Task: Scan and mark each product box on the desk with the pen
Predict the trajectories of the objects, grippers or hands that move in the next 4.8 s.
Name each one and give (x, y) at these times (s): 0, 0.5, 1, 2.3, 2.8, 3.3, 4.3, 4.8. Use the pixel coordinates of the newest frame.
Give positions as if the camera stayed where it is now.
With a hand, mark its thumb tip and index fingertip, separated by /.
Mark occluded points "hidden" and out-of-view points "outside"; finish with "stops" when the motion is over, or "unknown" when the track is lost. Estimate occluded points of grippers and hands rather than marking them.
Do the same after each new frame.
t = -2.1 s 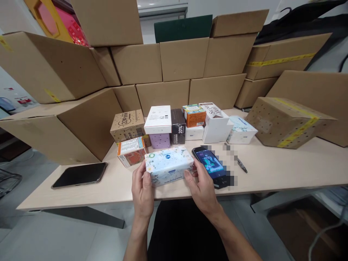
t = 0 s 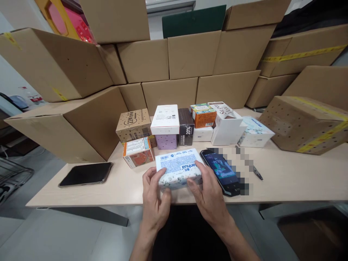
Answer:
blue and white tissue pack: (179, 167) (181, 170) (180, 171) (163, 170) (164, 170) (164, 171) (178, 172) (179, 172)
black handheld scanner: (221, 170) (218, 169) (221, 171) (188, 174) (188, 175) (187, 175) (218, 166) (214, 169)
left hand: (165, 187)/(166, 170) (165, 187)/(163, 168) (165, 186)/(164, 169) (171, 182)/(172, 167) (171, 182)/(172, 166) (172, 184)/(170, 167) (172, 180)/(167, 168) (171, 180)/(168, 171)
right hand: (189, 180)/(195, 162) (210, 180)/(226, 161) (219, 179)/(233, 163) (186, 189)/(204, 169) (185, 189)/(203, 170) (185, 189)/(204, 170) (215, 173)/(231, 156) (213, 174)/(220, 157)

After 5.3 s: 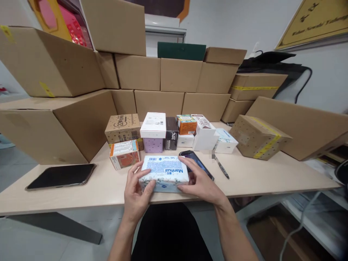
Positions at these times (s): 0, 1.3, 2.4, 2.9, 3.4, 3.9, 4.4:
blue and white tissue pack: (164, 173) (263, 154) hidden (246, 147) stops
blue and white tissue pack: (226, 141) (226, 141) hidden (159, 169) (159, 166) (160, 163) (160, 162)
left hand: (153, 179)/(150, 170) (155, 176)/(149, 164) (156, 177)/(154, 167) (130, 174)/(134, 162) (144, 172)/(138, 161) (145, 178)/(138, 160) (142, 178)/(143, 172)
right hand: (179, 187)/(177, 158) (260, 161)/(288, 157) unknown

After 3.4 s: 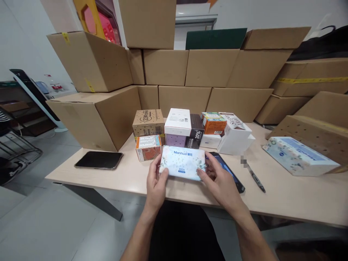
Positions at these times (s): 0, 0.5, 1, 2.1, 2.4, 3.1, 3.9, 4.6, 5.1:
blue and white tissue pack: (183, 163) (184, 160) (183, 159) (183, 165) (185, 172) (188, 170) (184, 170) stops
black pen: (254, 177) (254, 177) (254, 177) (254, 177) (254, 177) (272, 156) (207, 154) (203, 154) (199, 153)
left hand: (167, 167)/(161, 155) (167, 173)/(161, 154) (165, 172)/(167, 167) (161, 174)/(169, 173) (168, 177)/(164, 183) (181, 180)/(182, 169) stops
right hand: (199, 169)/(202, 152) (196, 173)/(203, 154) (198, 176)/(201, 168) (202, 178)/(200, 170) (228, 178)/(222, 175) (255, 163)/(261, 165) (189, 151)/(191, 159) (189, 151)/(190, 159) (186, 150)/(188, 158)

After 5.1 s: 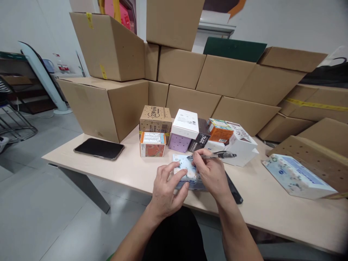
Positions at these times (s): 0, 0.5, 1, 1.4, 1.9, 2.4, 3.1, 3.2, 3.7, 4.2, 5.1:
blue and white tissue pack: (189, 172) (190, 172) (196, 171) (195, 169) (196, 170) (196, 171) (183, 170) (183, 170) (182, 170) (183, 170) (191, 171)
black handheld scanner: (235, 192) (235, 192) (235, 192) (235, 192) (222, 180) (236, 180) (205, 178) (204, 178) (204, 177) (204, 175) (226, 179)
black pen: (213, 156) (222, 159) (251, 184) (246, 185) (250, 185) stops
left hand: (184, 183)/(186, 171) (183, 181)/(186, 171) (182, 179)/(186, 169) (182, 177)/(186, 167) (183, 178)/(186, 166) (184, 180)/(186, 165) (182, 182)/(186, 163) (182, 182)/(186, 163) (183, 182)/(186, 163) (183, 182)/(186, 162) (175, 177)/(178, 168)
right hand: (193, 152)/(193, 161) (200, 152)/(197, 156) (256, 188)/(246, 170) (250, 184)/(242, 170) (213, 185)/(225, 172) (217, 191)/(246, 174) (194, 190)/(219, 171) (195, 190)/(219, 171) (195, 190)/(219, 170) (195, 190)/(220, 170) (217, 185)/(237, 172)

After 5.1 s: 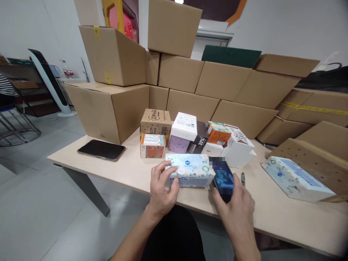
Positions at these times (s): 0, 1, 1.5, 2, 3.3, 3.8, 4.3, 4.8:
blue and white tissue pack: (189, 170) (190, 181) (299, 170) hidden (311, 168) stops
black handheld scanner: (223, 179) (214, 179) stops
white power bank box: (239, 156) (239, 156) (239, 156) (239, 156) (232, 159) (182, 166) (176, 177) (176, 176)
left hand: (174, 178)/(177, 168) (168, 179)/(172, 175) (168, 177)/(167, 166) (171, 177)/(174, 169) (167, 171)/(168, 164) (164, 169)/(161, 158) (138, 173)/(137, 156) (153, 169)/(150, 159)
right hand: (215, 186)/(234, 173) (200, 197)/(206, 167) (288, 181)/(336, 184) unknown

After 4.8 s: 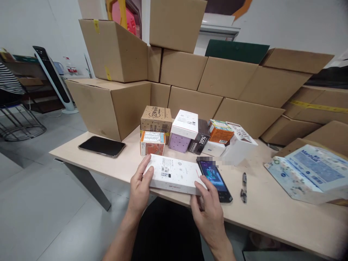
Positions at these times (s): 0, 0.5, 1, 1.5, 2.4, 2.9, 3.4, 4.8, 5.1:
black handheld scanner: (215, 179) (215, 179) (213, 179) (212, 180) (214, 187) stops
black pen: (244, 187) (244, 187) (244, 187) (244, 187) (244, 187) (242, 185) (252, 172) (225, 149) (225, 149)
white power bank box: (175, 174) (177, 174) (180, 171) (182, 171) (185, 168) (184, 167) (183, 166) stops
left hand: (152, 167)/(150, 156) (154, 172)/(152, 155) (161, 167)/(155, 152) (160, 169)/(158, 155) (163, 175)/(152, 153) (162, 175)/(153, 153) (164, 172)/(152, 150) stops
right hand: (197, 196)/(194, 183) (204, 197)/(204, 184) (203, 191)/(221, 175) (206, 189)/(219, 174) (230, 184)/(239, 176) (239, 182)/(235, 174) (244, 164)/(239, 161) (208, 147)/(208, 158) (208, 147)/(207, 158)

